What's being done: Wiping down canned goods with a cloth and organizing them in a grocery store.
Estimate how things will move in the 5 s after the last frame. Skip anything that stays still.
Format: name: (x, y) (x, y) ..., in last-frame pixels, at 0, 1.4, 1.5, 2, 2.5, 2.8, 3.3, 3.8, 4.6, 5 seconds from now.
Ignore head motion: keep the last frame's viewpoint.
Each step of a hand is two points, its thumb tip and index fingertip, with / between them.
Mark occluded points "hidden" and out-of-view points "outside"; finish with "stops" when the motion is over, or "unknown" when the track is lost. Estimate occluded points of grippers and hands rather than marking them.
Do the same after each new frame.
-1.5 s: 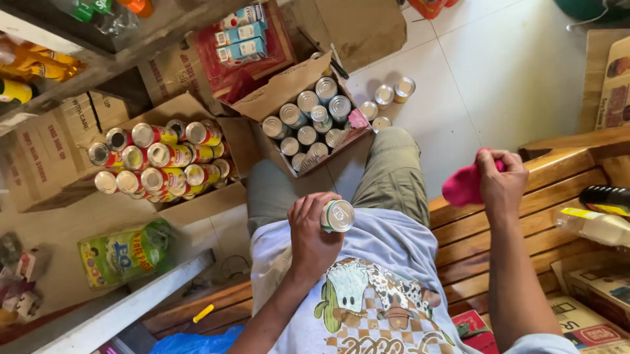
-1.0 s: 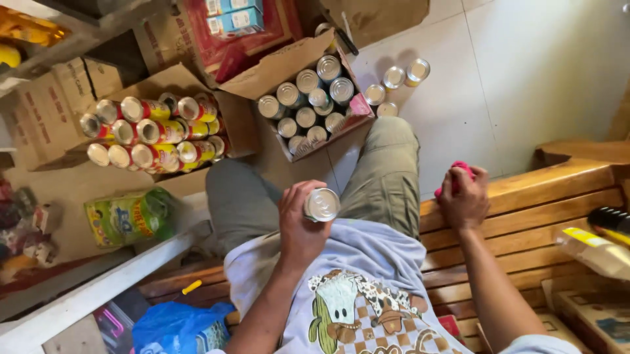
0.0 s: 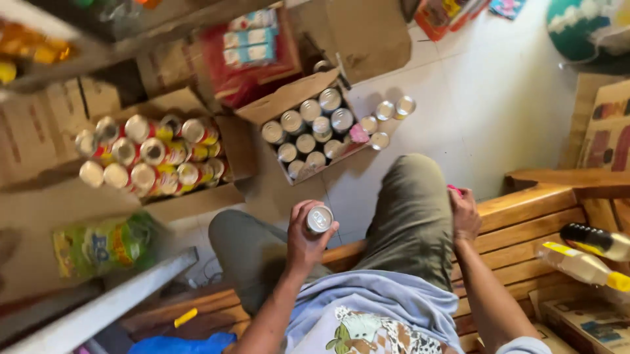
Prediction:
green-labelled pull-tab can: (318, 220) (300, 259) (299, 262) (289, 266) (288, 261) stops
pink cloth: (455, 191) (320, 293) (323, 304) (316, 297) (312, 293) (316, 272) (311, 283) (311, 285) (315, 288) (317, 288)
left hand: (340, 225)/(323, 207) (321, 269)/(310, 243) (317, 267)/(310, 244) (318, 276)/(303, 244) (309, 267)/(295, 243) (295, 270)/(291, 242) (297, 267)/(293, 242) (298, 261)/(293, 241) (300, 259)/(293, 241) (299, 267)/(299, 242)
right hand: (450, 202)/(448, 191) (309, 291)/(302, 285) (313, 284)/(308, 281) (304, 295)/(298, 279) (309, 282)/(303, 263) (310, 278)/(305, 255) (301, 281)/(293, 270) (300, 286)/(291, 274) (308, 293)/(297, 285) (312, 289)/(299, 280)

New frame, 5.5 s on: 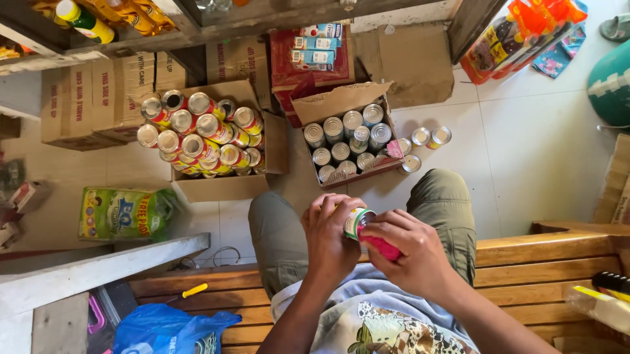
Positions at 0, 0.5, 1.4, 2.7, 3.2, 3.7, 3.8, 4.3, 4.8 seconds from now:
green-labelled pull-tab can: (350, 221) (352, 222) (332, 222) (345, 235) (348, 241) (345, 238) (345, 239) (345, 236) (357, 243)
pink cloth: (381, 246) (387, 231) (393, 251) (382, 226) (389, 252) (387, 244) (387, 244) (388, 248) (392, 249)
left hand: (361, 229)/(365, 208) (357, 236)/(365, 206) (363, 232)/(347, 207) (369, 258)/(367, 220) (371, 270)/(373, 232) (368, 260)/(368, 216) (367, 261)/(368, 218) (369, 258)/(367, 215) (378, 267)/(379, 223)
right hand: (369, 250)/(361, 234) (377, 225)/(379, 213) (398, 222)/(390, 220) (374, 245)/(374, 197) (389, 252)/(385, 236) (377, 237)/(374, 211) (376, 236)/(375, 212) (386, 224)/(388, 202) (387, 229)/(377, 211)

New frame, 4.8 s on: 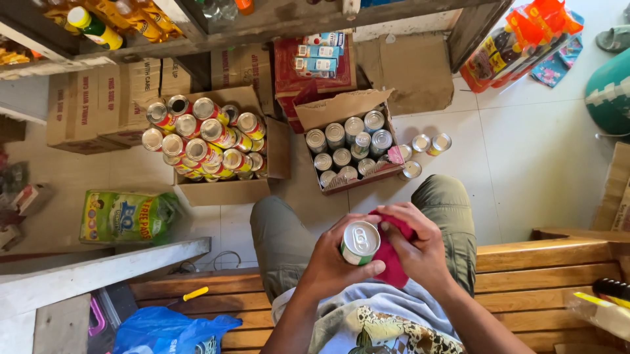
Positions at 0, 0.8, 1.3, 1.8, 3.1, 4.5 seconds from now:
green-labelled pull-tab can: (358, 244) (356, 247) (372, 258) (354, 253) (353, 247) (358, 246)
pink cloth: (393, 251) (395, 259) (401, 259) (393, 267) (388, 242) (390, 262)
left hand: (379, 268)/(380, 225) (373, 273)/(378, 234) (387, 284)/(393, 233) (370, 282)/(381, 245) (370, 266)/(367, 240) (371, 259)/(379, 233)
right hand: (388, 231)/(377, 213) (382, 244)/(389, 230) (386, 241)/(388, 227) (393, 242)/(377, 237) (374, 248)/(375, 228) (376, 267)/(368, 258)

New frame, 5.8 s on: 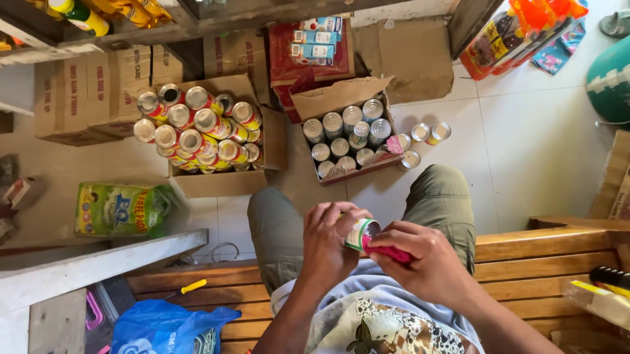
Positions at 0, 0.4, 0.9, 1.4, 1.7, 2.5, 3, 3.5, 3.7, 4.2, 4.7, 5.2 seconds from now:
green-labelled pull-tab can: (355, 232) (356, 234) (356, 229) (356, 233) (356, 230) (356, 231) (353, 227) (354, 229) (355, 230) (353, 232) (330, 217) (333, 223)
pink cloth: (388, 251) (390, 252) (399, 235) (389, 240) (392, 238) (394, 233) (398, 261) (396, 235) (393, 241) (412, 220) (410, 241) (374, 241)
left hand: (361, 240)/(369, 217) (361, 240)/(369, 217) (359, 234)/(372, 213) (368, 239)/(373, 217) (365, 238)/(372, 213) (371, 239)/(371, 214) (359, 230)/(365, 210) (353, 231)/(372, 208) (359, 234)/(374, 213) (380, 240)/(369, 218) (308, 197)/(332, 194) (316, 205)/(337, 207)
right hand: (373, 258)/(370, 250) (375, 261)/(370, 255) (389, 241)/(383, 230) (375, 249)/(375, 233) (377, 244)/(373, 234) (382, 239)/(381, 232) (377, 253)/(376, 253) (382, 234)/(379, 229) (376, 241)/(372, 238) (394, 218)/(393, 213) (398, 233)/(398, 218) (363, 241)/(363, 231)

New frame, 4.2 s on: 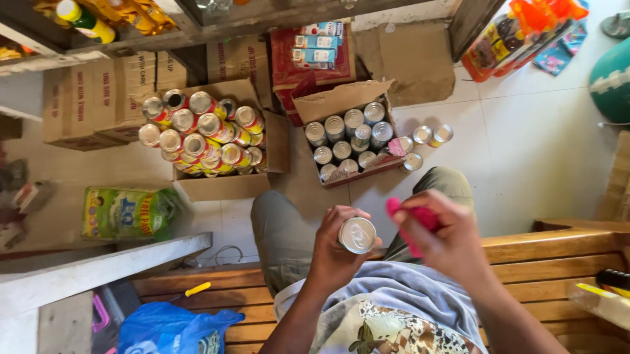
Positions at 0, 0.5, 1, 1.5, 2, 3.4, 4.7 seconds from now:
green-labelled pull-tab can: (355, 234) (332, 219) (335, 225) (334, 223) (340, 219) (348, 226) (351, 225)
pink cloth: (414, 221) (412, 242) (377, 243) (378, 248) (375, 252) (391, 243) (398, 247)
left hand: (382, 242)/(371, 220) (310, 200)/(334, 196) (318, 208)/(339, 209) (315, 206)/(329, 203) (323, 204)/(341, 206) (327, 208)/(348, 210) (315, 213)/(341, 208)
right hand: (396, 220)/(395, 214) (400, 234)/(400, 220) (365, 243)/(365, 233) (372, 245)/(366, 236) (367, 257)/(366, 246) (379, 244)/(379, 233) (389, 247)/(378, 230)

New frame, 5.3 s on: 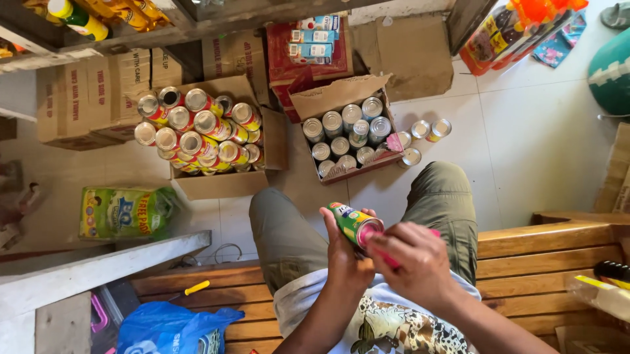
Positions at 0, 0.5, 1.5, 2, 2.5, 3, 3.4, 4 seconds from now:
pink cloth: (388, 254) (390, 247) (386, 250) (401, 237) (396, 238) (389, 242) (390, 243) (384, 249)
left hand: (321, 211)/(356, 213) (325, 208)/(364, 213) (317, 207)/(353, 209) (323, 205)/(361, 207) (329, 206)/(359, 204) (327, 204)/(364, 206) (321, 201)/(360, 204) (320, 198)/(354, 201)
right hand: (372, 247)/(369, 238) (375, 241)/(370, 232) (377, 247)/(373, 242) (391, 237)/(391, 231) (382, 232)/(384, 229) (376, 245)/(378, 232) (375, 249)/(381, 243) (374, 258)/(369, 248)

